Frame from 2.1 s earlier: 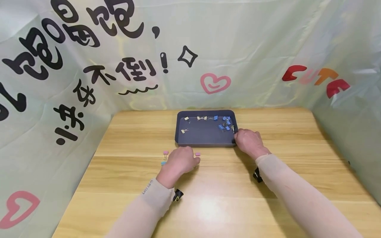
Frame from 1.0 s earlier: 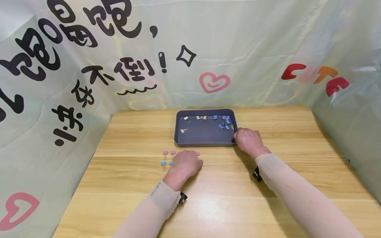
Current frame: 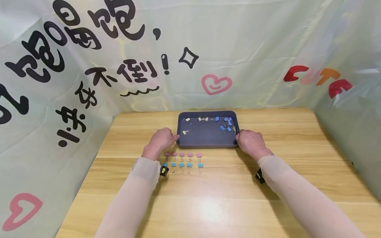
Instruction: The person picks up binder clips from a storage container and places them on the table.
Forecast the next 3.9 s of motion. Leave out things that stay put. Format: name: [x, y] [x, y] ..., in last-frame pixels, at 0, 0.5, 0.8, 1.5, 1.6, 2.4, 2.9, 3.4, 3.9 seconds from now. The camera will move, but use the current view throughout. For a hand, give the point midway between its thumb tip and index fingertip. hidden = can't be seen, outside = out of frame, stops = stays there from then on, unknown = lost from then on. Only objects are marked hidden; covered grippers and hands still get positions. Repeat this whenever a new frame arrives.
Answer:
left hand: [178, 139] [178, 140] [178, 140] [188, 130] [188, 129] [191, 128] [192, 131] [192, 130] [183, 135]

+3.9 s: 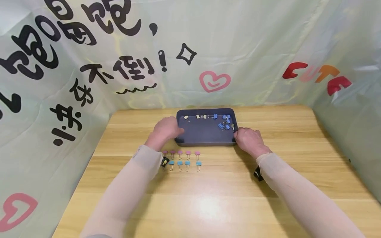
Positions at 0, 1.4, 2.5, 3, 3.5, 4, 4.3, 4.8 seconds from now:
yellow binder clip: [186, 118] [186, 118] [186, 118] [188, 120] [189, 123] [191, 125] hidden hidden
left hand: [181, 133] [162, 176] [181, 126] [189, 115] [189, 117] [191, 120] [195, 124] [193, 123]

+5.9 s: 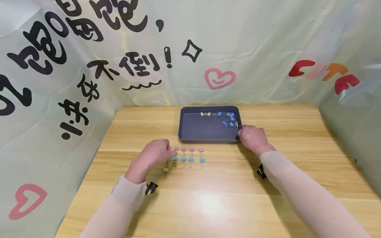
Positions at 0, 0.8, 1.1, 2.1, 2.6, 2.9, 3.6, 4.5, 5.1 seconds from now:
left hand: [173, 154] [175, 172] [175, 172] [175, 172] [173, 164] [180, 136] [203, 116] [201, 123] [200, 125]

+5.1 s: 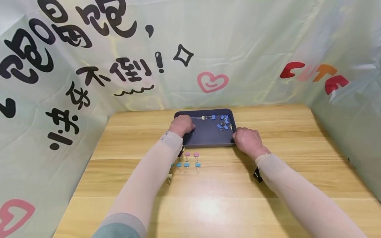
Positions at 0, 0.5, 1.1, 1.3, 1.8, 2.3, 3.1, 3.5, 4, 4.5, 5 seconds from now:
left hand: [195, 128] [195, 129] [183, 129] [176, 137] [174, 167] [179, 176] [179, 177] [177, 152] [193, 123] [201, 120] [202, 120]

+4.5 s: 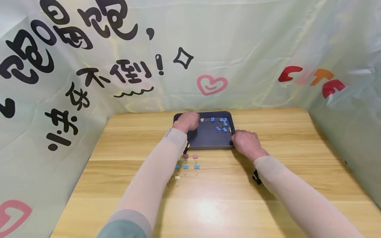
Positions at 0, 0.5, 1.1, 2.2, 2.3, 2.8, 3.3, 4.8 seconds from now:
yellow binder clip: [202, 120] [202, 120] [195, 132] hidden hidden hidden hidden [186, 179]
left hand: [201, 122] [202, 122] [195, 131] [194, 134] [193, 134] [189, 148] [188, 172] [202, 145]

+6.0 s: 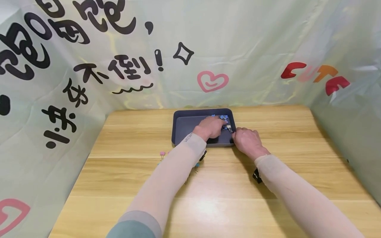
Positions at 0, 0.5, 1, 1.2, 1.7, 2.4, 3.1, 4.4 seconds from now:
yellow binder clip: [229, 127] [229, 128] [224, 134] [223, 135] hidden hidden hidden hidden
left hand: [228, 126] [232, 128] [226, 135] [225, 134] [224, 133] [224, 133] [216, 129] [191, 170]

